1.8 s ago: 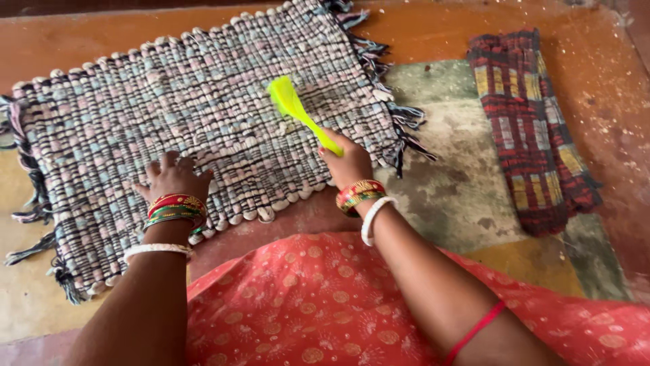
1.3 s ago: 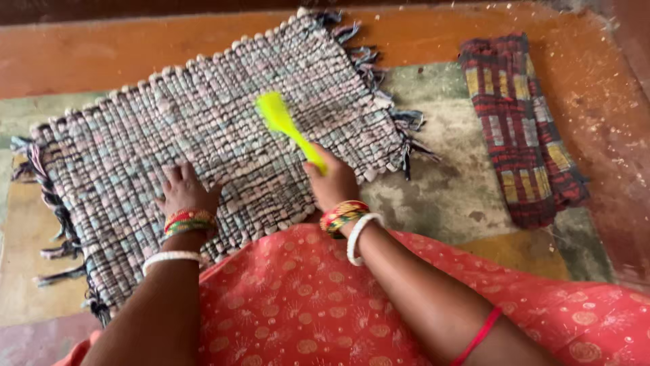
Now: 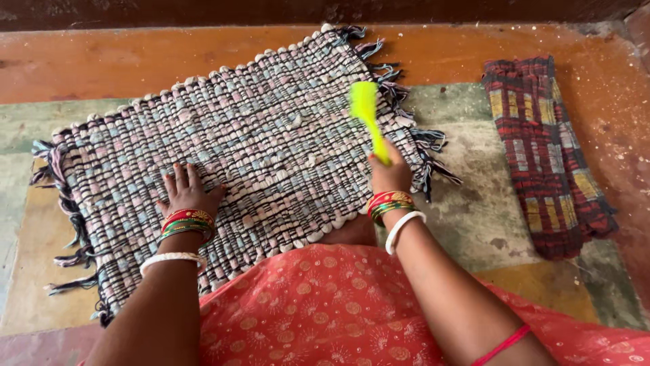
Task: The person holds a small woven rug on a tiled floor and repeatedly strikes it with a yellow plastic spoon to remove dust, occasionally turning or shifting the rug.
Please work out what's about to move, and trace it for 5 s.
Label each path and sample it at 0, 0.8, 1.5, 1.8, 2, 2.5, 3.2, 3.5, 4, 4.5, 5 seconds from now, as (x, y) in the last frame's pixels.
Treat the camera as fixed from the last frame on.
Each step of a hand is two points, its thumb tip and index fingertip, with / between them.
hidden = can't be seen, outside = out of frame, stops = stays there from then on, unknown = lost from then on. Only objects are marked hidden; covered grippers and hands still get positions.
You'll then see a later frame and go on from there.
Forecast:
woven multicolored fringed rug: (236, 163) (241, 166) (240, 164) (242, 166) (240, 168) (250, 165) (249, 168) (248, 160) (247, 165) stops
yellow plastic spoon-shaped brush: (371, 122) (379, 124) (354, 124) (272, 153) (301, 148) (313, 139) (284, 144) (242, 142) (295, 134) (140, 184) (358, 119)
left hand: (225, 186)/(188, 164) (232, 192)/(193, 168) (242, 203)/(194, 171) (248, 211)/(199, 171) (251, 216)/(197, 172) (235, 207)/(196, 163) (191, 215)/(134, 189) (187, 209)/(138, 193) (186, 204)/(135, 185) (199, 215)/(137, 192) (180, 208)/(136, 184)
right hand: (369, 153)/(382, 136) (375, 154)/(383, 143) (359, 159)/(368, 145) (297, 191)/(302, 169) (325, 184)/(326, 163) (339, 177)/(340, 156) (305, 182)/(309, 161) (260, 183)/(267, 162) (312, 172)/(319, 151) (179, 212)/(179, 186) (365, 152)/(375, 138)

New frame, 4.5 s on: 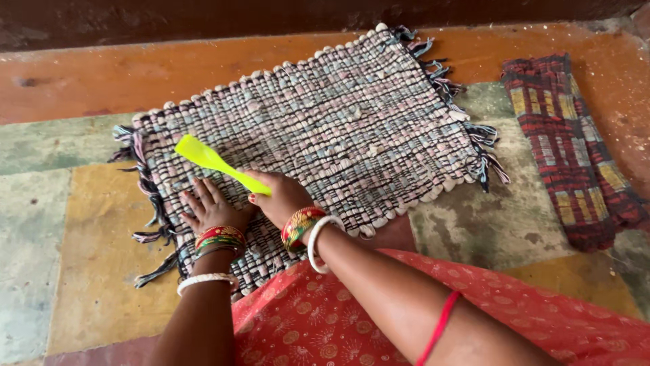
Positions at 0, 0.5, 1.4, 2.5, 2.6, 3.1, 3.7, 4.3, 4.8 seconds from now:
woven multicolored fringed rug: (305, 155) (300, 156) (296, 157) (290, 160) stops
yellow plastic spoon-shaped brush: (220, 166) (415, 111) (405, 106) (427, 131) (438, 127) (369, 162) (339, 186) (327, 184) (422, 129)
left hand: (260, 201)/(203, 177) (241, 194)/(199, 170) (257, 198)/(209, 176) (290, 217)/(249, 192) (289, 218)/(248, 193) (289, 224)/(247, 196) stops
right hand: (254, 193)/(254, 169) (422, 142)/(430, 130) (414, 136)/(422, 121) (442, 163)/(445, 145) (452, 157)/(457, 143) (396, 194)/(395, 173) (368, 218)/(367, 193) (356, 218)/(353, 196) (428, 162)/(434, 152)

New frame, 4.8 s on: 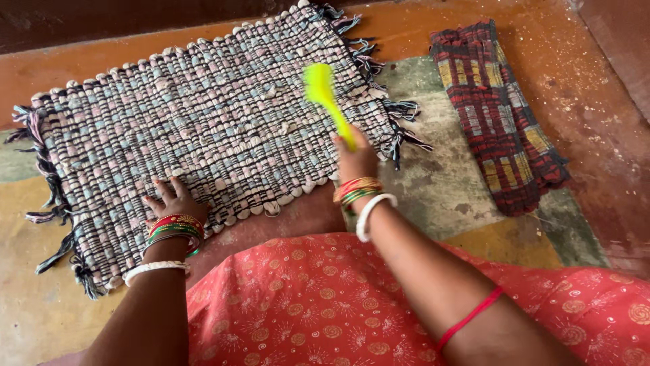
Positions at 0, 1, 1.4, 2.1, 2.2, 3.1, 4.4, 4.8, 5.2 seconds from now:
woven multicolored fringed rug: (213, 140) (221, 136) (219, 139) (216, 140) (215, 140) (215, 138) (221, 133) (227, 131) (232, 134)
yellow plastic spoon-shaped brush: (330, 105) (220, 164) (334, 106) (334, 109) (302, 109) (219, 152) (329, 100) (255, 137) (233, 128)
left hand: (212, 203)/(172, 176) (210, 196)/(167, 171) (208, 197)/(167, 174) (207, 196)/(167, 174) (208, 197)/(168, 174) (209, 198)/(168, 174) (197, 210)/(147, 179) (152, 214)/(103, 201) (114, 234)/(92, 206)
right hand: (337, 138)/(346, 129) (253, 194)/(252, 174) (335, 137)/(342, 124) (338, 142)/(345, 132) (310, 145)/(319, 132) (247, 192)/(250, 172) (331, 133)/(340, 121) (284, 169)/(285, 151) (256, 164)/(261, 142)

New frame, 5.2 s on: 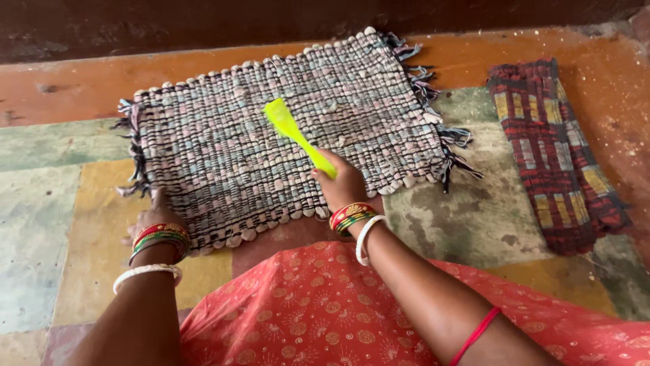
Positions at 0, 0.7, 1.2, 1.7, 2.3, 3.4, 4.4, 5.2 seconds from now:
woven multicolored fringed rug: (289, 142) (285, 136) (282, 134) (279, 138) (283, 141) (281, 130) (276, 137) (288, 143)
yellow plastic spoon-shaped brush: (299, 137) (215, 172) (217, 160) (307, 156) (309, 166) (182, 162) (302, 172) (274, 145)
left hand: (180, 219)/(165, 192) (158, 167)/(165, 148) (167, 180)/(177, 160) (171, 176)/(175, 162) (181, 204)/(169, 174) (173, 160)/(165, 140) (166, 186)/(162, 162) (179, 198)/(180, 172)
right hand: (314, 171)/(320, 152) (254, 203)/(252, 179) (260, 194)/(261, 179) (321, 182)/(325, 170) (330, 191)/(328, 176) (229, 197)/(236, 179) (324, 199)/(329, 179) (296, 173)/(301, 156)

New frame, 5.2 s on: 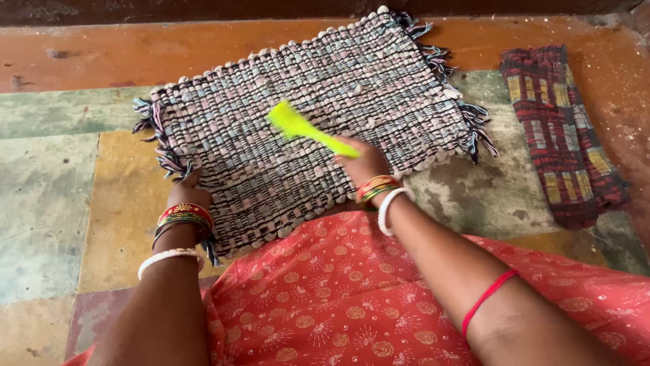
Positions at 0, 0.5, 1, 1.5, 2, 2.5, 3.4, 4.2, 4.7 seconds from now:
yellow plastic spoon-shaped brush: (310, 131) (239, 158) (335, 110) (352, 121) (265, 155) (328, 100) (235, 128) (282, 106) (289, 135)
left hand: (205, 197)/(201, 170) (206, 179)/(191, 144) (190, 167)/(179, 138) (191, 174)/(178, 141) (209, 176)/(191, 147) (208, 163)/(195, 128) (207, 156)/(193, 117) (216, 147)/(194, 115) (209, 141)/(188, 92)
right hand: (335, 158)/(336, 141) (272, 191)/(270, 169) (346, 143)/(355, 129) (370, 154)/(373, 135) (293, 180)/(287, 160) (335, 136)/(346, 112) (263, 167)/(258, 135) (307, 142)/(303, 114) (318, 168)/(314, 148)

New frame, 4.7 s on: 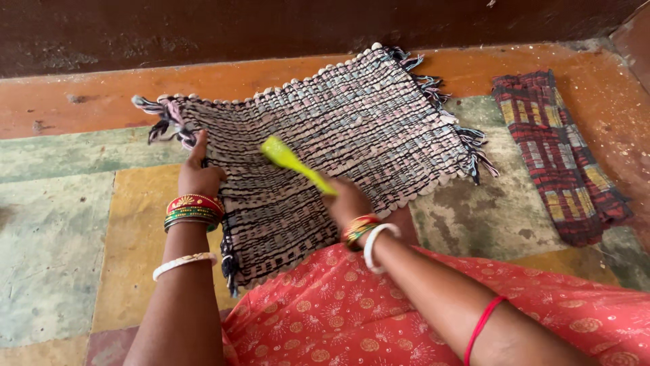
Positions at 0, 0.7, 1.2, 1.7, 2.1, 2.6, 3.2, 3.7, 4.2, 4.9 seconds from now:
woven multicolored fringed rug: (325, 158) (322, 162) (322, 165) (301, 166) (318, 165) (312, 160) (297, 164) (291, 167) (313, 162) (304, 167)
yellow plastic spoon-shaped brush: (298, 167) (280, 159) (236, 141) (364, 125) (336, 142) (398, 124) (388, 124) (407, 138) (366, 168) (346, 163)
left hand: (222, 175)/(203, 132) (210, 191)/(191, 153) (211, 196)/(185, 160) (187, 197)/(169, 165) (243, 186)/(206, 154) (280, 191)/(247, 151) (307, 199)/(282, 172) (294, 206)/(272, 186) (330, 167)/(299, 146) (288, 163)/(255, 143)
right hand: (326, 197)/(322, 177) (310, 188)/(297, 166) (270, 175)/(273, 153) (386, 151)/(382, 133) (354, 162)/(353, 148) (421, 143)/(415, 129) (401, 145)/(401, 133) (428, 161)/(425, 150) (390, 186)/(383, 169) (371, 187)/(366, 173)

